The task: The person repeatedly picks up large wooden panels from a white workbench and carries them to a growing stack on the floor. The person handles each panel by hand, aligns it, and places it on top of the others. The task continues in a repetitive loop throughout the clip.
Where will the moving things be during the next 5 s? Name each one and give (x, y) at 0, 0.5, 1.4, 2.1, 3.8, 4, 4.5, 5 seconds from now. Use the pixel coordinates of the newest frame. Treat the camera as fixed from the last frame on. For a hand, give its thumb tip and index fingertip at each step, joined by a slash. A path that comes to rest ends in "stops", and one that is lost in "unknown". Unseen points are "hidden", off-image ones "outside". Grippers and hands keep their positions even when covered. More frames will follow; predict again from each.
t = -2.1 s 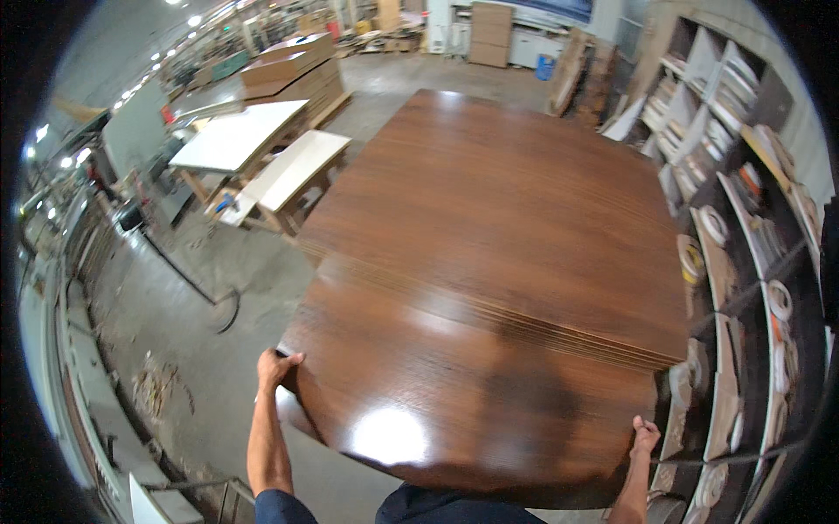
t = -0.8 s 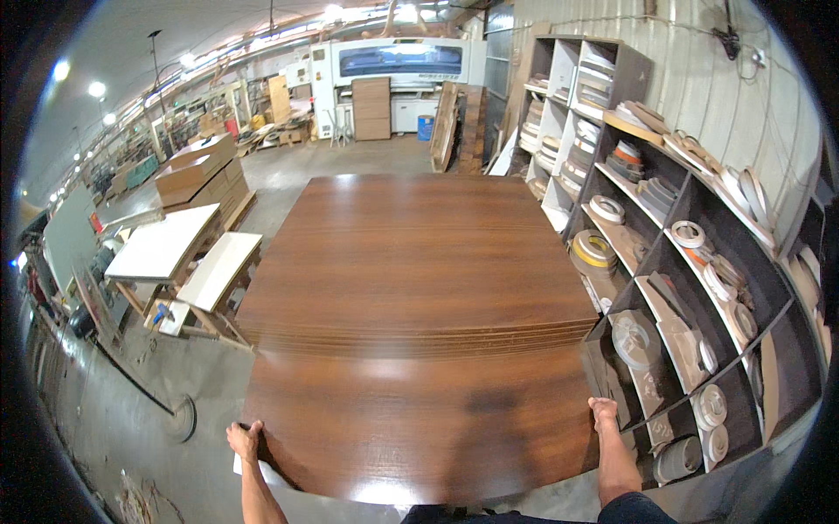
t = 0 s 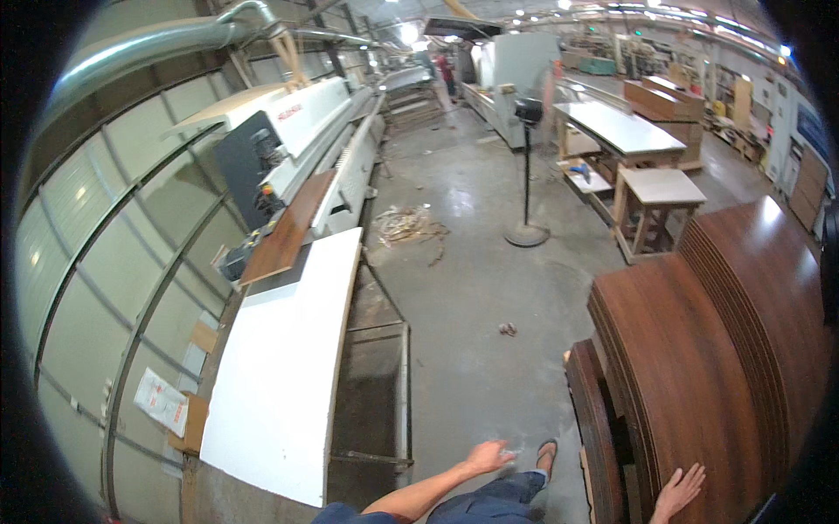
dark brown wooden panel: (291, 225) (291, 225) (266, 273) (327, 345) (518, 375) (580, 398) (691, 403) (704, 387)
left hand: (513, 455)/(507, 443) (333, 389)/(337, 395) (283, 353)/(289, 352) (412, 395)/(433, 401) (434, 354)/(449, 365) (489, 359)/(501, 370) (597, 362)/(601, 371) (620, 371)/(624, 377)
right hand: (683, 471)/(700, 467) (678, 471)/(693, 472) (476, 411)/(490, 409) (395, 416)/(392, 419) outside outside outside unknown

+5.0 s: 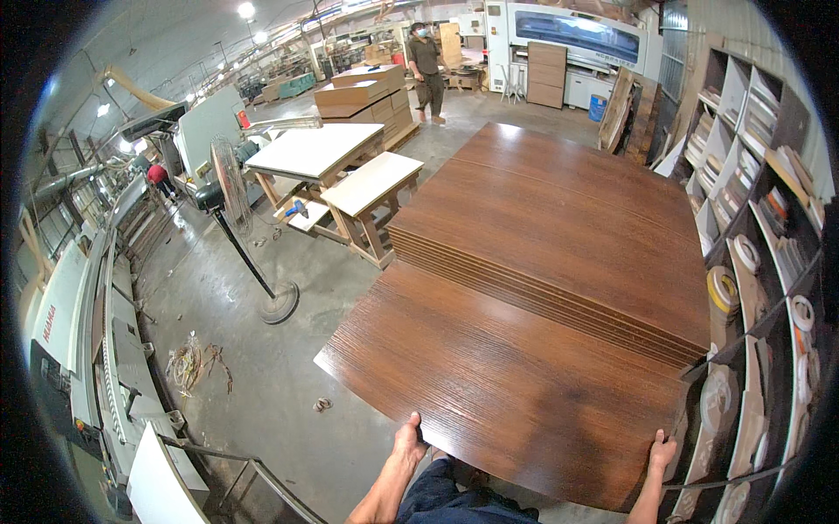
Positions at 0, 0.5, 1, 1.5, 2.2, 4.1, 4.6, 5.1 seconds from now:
dark brown wooden panel: (505, 386) (490, 363) (507, 361) (499, 361) (507, 370) (342, 430) (342, 430) hidden
left hand: (416, 414)/(426, 411) (376, 379)/(355, 371) (368, 338)/(344, 334) (368, 336)/(344, 334) (356, 391)/(376, 380) outside outside outside
right hand: (661, 432)/(672, 436) (668, 415)/(678, 420) (673, 421)/(679, 429) (673, 419)/(676, 426) (582, 412)/(603, 395) unknown

